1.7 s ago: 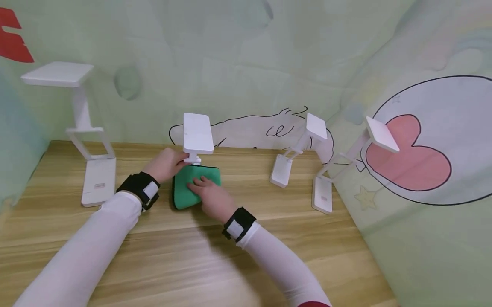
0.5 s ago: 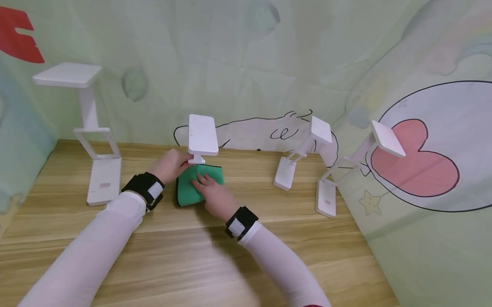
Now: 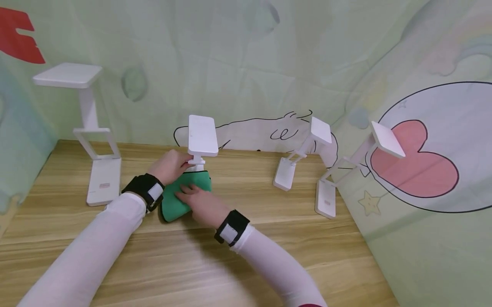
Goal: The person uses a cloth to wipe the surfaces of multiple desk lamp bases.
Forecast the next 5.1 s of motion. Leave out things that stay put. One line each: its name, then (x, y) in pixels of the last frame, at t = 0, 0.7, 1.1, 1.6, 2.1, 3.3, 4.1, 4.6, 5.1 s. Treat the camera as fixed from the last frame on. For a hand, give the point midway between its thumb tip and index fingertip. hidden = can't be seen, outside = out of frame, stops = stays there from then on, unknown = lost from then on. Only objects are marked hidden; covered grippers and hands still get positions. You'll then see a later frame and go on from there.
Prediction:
green cloth: (184, 193) (195, 185) (195, 195) (185, 188) (195, 185) (191, 183) (186, 192) (192, 183) (199, 191)
right hand: (192, 198) (204, 187) (205, 199) (193, 190) (206, 187) (200, 184) (194, 197) (201, 185) (209, 196)

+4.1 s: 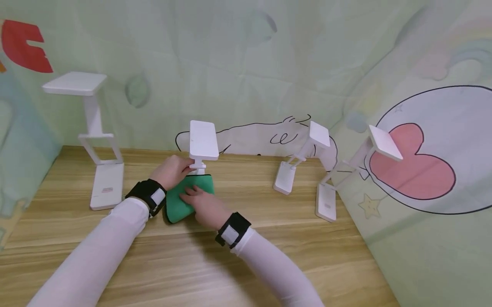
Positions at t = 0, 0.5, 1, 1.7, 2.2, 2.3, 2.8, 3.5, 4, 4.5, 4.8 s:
green cloth: (188, 195) (193, 187) (200, 194) (193, 201) (194, 187) (195, 187) (200, 196) (198, 194) (204, 191) stops
white folding desk lamp: (198, 162) (199, 162) (198, 163) (198, 163) (199, 163) (198, 162) (198, 163) (184, 159) (159, 158) (153, 158) (153, 159)
left hand: (200, 169) (201, 169) (200, 168) (201, 169) (201, 169) (201, 169) (199, 169) (187, 166) (164, 165) (161, 165) (152, 171)
right hand: (195, 200) (202, 189) (210, 199) (201, 206) (202, 188) (204, 188) (211, 199) (216, 191) (223, 189) stops

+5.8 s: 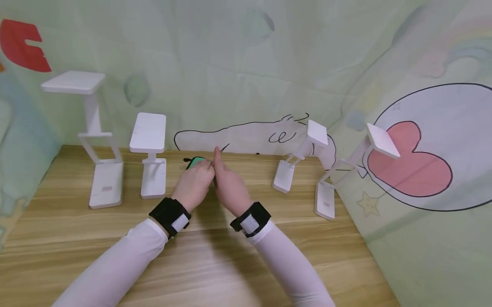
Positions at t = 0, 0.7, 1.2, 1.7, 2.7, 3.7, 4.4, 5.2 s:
green cloth: (198, 165) (209, 175) (208, 176) (208, 176) (208, 180) (213, 179) (234, 176) (210, 196)
white folding desk lamp: (300, 153) (300, 153) (299, 154) (296, 156) (233, 153) (220, 153) stops
left hand: (217, 170) (212, 168) (210, 169) (209, 170) (210, 173) (220, 170) (210, 170) (224, 159)
right hand: (222, 163) (297, 173) (300, 163) (296, 163) (237, 162) (224, 169) (247, 176) (215, 203)

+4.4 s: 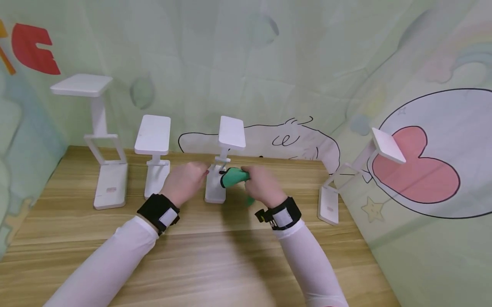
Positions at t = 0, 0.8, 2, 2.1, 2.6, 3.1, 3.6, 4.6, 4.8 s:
green cloth: (237, 179) (212, 198) (212, 191) (212, 187) (219, 188) (218, 202) (212, 187) (219, 196) (214, 193)
left hand: (213, 172) (227, 161) stops
right hand: (250, 178) (217, 206) (211, 200) (210, 195) (226, 192) (224, 209) (213, 195) (225, 201) (219, 198)

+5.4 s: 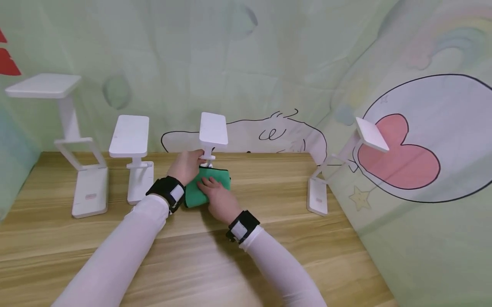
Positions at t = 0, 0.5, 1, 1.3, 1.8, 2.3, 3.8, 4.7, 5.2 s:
green cloth: (205, 186) (206, 187) (200, 195) (199, 186) (205, 190) (202, 200) (200, 190) (204, 186) (207, 195)
right hand: (211, 190) (211, 192) (205, 199) (203, 191) (213, 193) (206, 204) (203, 195) (207, 189) (212, 200)

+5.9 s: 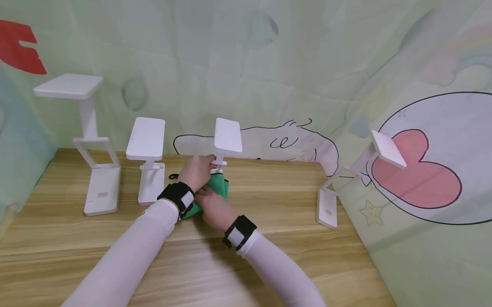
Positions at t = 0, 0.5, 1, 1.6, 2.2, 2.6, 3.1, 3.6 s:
green cloth: (207, 193) (215, 190) (219, 204) (208, 198) (213, 190) (222, 197) (209, 203) (213, 190)
right hand: (207, 202) (219, 195) (224, 209) (210, 201) (216, 193) (227, 201) (214, 207) (217, 193)

